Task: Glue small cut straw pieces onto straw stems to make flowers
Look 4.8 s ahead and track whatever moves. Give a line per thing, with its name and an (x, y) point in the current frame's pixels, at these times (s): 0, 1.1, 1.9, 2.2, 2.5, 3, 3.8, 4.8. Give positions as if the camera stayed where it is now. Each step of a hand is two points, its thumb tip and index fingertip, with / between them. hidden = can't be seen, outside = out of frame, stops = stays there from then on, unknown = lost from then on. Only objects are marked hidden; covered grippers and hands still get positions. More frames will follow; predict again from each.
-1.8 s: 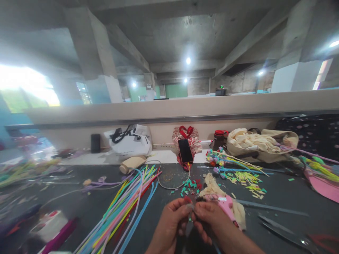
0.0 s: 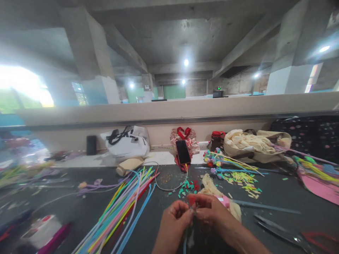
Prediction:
blue fuzzy stem with red flower tip: (187, 233) (195, 227) (179, 229) (182, 229) (185, 234) (185, 235) (183, 232) (176, 222)
left hand: (194, 209)/(188, 217) (196, 224)/(194, 224) (188, 204)/(190, 213) (189, 205)/(194, 217) (193, 208)/(198, 223) (197, 215)/(191, 213) (192, 209)/(192, 215) (185, 204)/(186, 209)
right hand: (195, 215)/(188, 200) (199, 218)/(199, 213) (192, 202)/(193, 213) (196, 197)/(194, 210) (196, 199)/(193, 203) (193, 203)/(195, 215) (191, 213)/(190, 211) (195, 200)/(194, 207)

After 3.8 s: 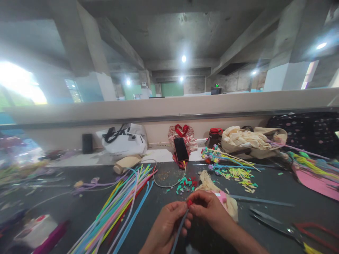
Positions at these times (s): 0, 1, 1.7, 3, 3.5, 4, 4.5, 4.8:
blue fuzzy stem with red flower tip: (181, 227) (174, 218) (177, 220) (178, 232) (178, 232) (180, 228) stops
left hand: (189, 205)/(189, 210) (183, 200)/(183, 205) (188, 203)/(188, 213) (191, 207)/(189, 212) (191, 209)/(189, 210) (190, 205)/(190, 207) (191, 210)/(188, 210) (189, 205)/(189, 210)
right hand: (189, 209)/(187, 207) (192, 196)/(192, 203) (191, 205)/(185, 203) (190, 216)/(184, 205) (192, 205)/(189, 206) (193, 198)/(188, 205) (191, 209)/(187, 205) (191, 208)/(191, 208)

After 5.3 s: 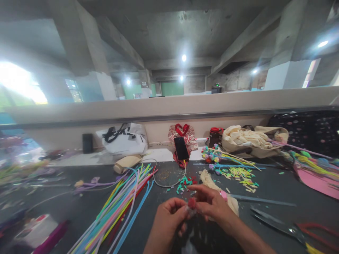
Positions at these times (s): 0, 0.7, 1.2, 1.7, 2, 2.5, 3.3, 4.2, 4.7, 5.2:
blue fuzzy stem with red flower tip: (185, 222) (188, 223) (189, 223) (176, 225) (178, 223) (183, 228) (193, 220) (185, 221) stops
left hand: (191, 205)/(187, 211) (190, 211)/(189, 213) (192, 210)/(190, 219) (186, 202)/(188, 211) (186, 203)/(189, 212) (191, 207)/(194, 220) (193, 207)/(191, 219) (189, 210)/(184, 206) (185, 203)/(185, 204) (186, 204)/(185, 209)
right hand: (194, 205)/(187, 190) (194, 212)/(193, 208) (196, 208)/(197, 207) (196, 190)/(195, 195) (196, 190)/(196, 201) (191, 210)/(193, 209) (193, 199)/(191, 208) (186, 212)/(186, 211) (187, 211)/(183, 213) (188, 213)/(186, 222)

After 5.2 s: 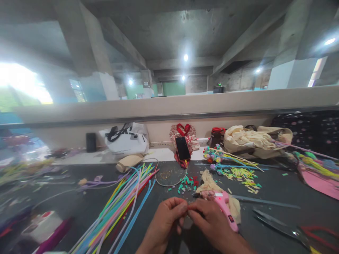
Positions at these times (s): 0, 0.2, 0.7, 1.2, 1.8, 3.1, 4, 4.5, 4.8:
blue fuzzy stem with red flower tip: (188, 221) (188, 221) (188, 222) (189, 217) (201, 224) (191, 225) (194, 224) (190, 226) (189, 228)
left hand: (188, 204)/(186, 209) (188, 205)/(187, 211) (189, 206)/(187, 214) (189, 204)/(189, 200) (189, 203)/(190, 207) (185, 199)/(183, 206) (187, 201)/(185, 210) (194, 206)/(188, 215) (194, 211)/(193, 217)
right hand: (189, 213)/(187, 222) (190, 212)/(188, 222) (191, 215)/(187, 224) (191, 200)/(194, 215) (191, 204)/(188, 217) (188, 205)/(185, 221) (190, 203)/(195, 215) (191, 204)/(192, 208) (191, 208)/(191, 206)

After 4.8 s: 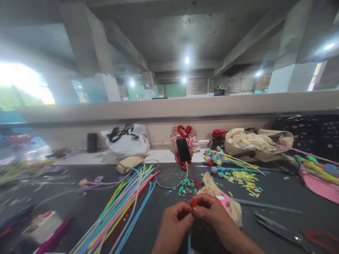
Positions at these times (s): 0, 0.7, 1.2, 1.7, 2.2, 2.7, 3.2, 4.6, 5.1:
blue fuzzy stem with red flower tip: (190, 231) (190, 236) (196, 239) (149, 217) (170, 231) (175, 231) (171, 237) (180, 228) (185, 226)
left hand: (196, 213)/(195, 220) (200, 219)/(195, 228) (187, 201)/(185, 208) (136, 185)/(135, 187) (175, 195)/(176, 195) (180, 199)/(180, 199) (177, 197)/(177, 196) (190, 202)/(190, 201) (186, 203)/(187, 203)
right hand: (192, 211)/(192, 208) (194, 213)/(195, 214) (188, 212)/(186, 227) (210, 194)/(217, 204) (196, 214)/(199, 228) (193, 222)/(193, 231) (191, 218)/(193, 221) (190, 222)/(189, 219) (190, 213)/(191, 226)

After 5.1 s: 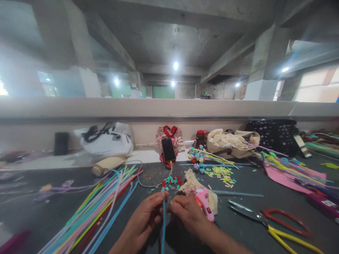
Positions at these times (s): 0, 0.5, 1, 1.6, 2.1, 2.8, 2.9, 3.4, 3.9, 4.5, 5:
blue fuzzy stem with red flower tip: (164, 219) (167, 225) (163, 225) (155, 227) (153, 223) (148, 211) (148, 211) (146, 214) (146, 218) stops
pile of teal and red cut pieces: (173, 182) (173, 182) (173, 182) (173, 182) (173, 182) (173, 182) (173, 182) (173, 182) (164, 197) (162, 205) (160, 205)
left hand: (167, 196)/(168, 197) (169, 197)/(170, 198) (167, 196)/(167, 201) (159, 192)/(158, 195) (155, 189)/(156, 191) (146, 186)/(149, 187) stops
right hand: (170, 207)/(171, 219) (169, 216)/(171, 224) (171, 206)/(175, 217) (173, 220)/(175, 223) (176, 205)/(175, 210) (172, 176)/(172, 173) (173, 176)/(171, 175) (177, 176)/(174, 177) (173, 193)/(170, 193) (179, 192)/(175, 188) (176, 185)/(175, 187)

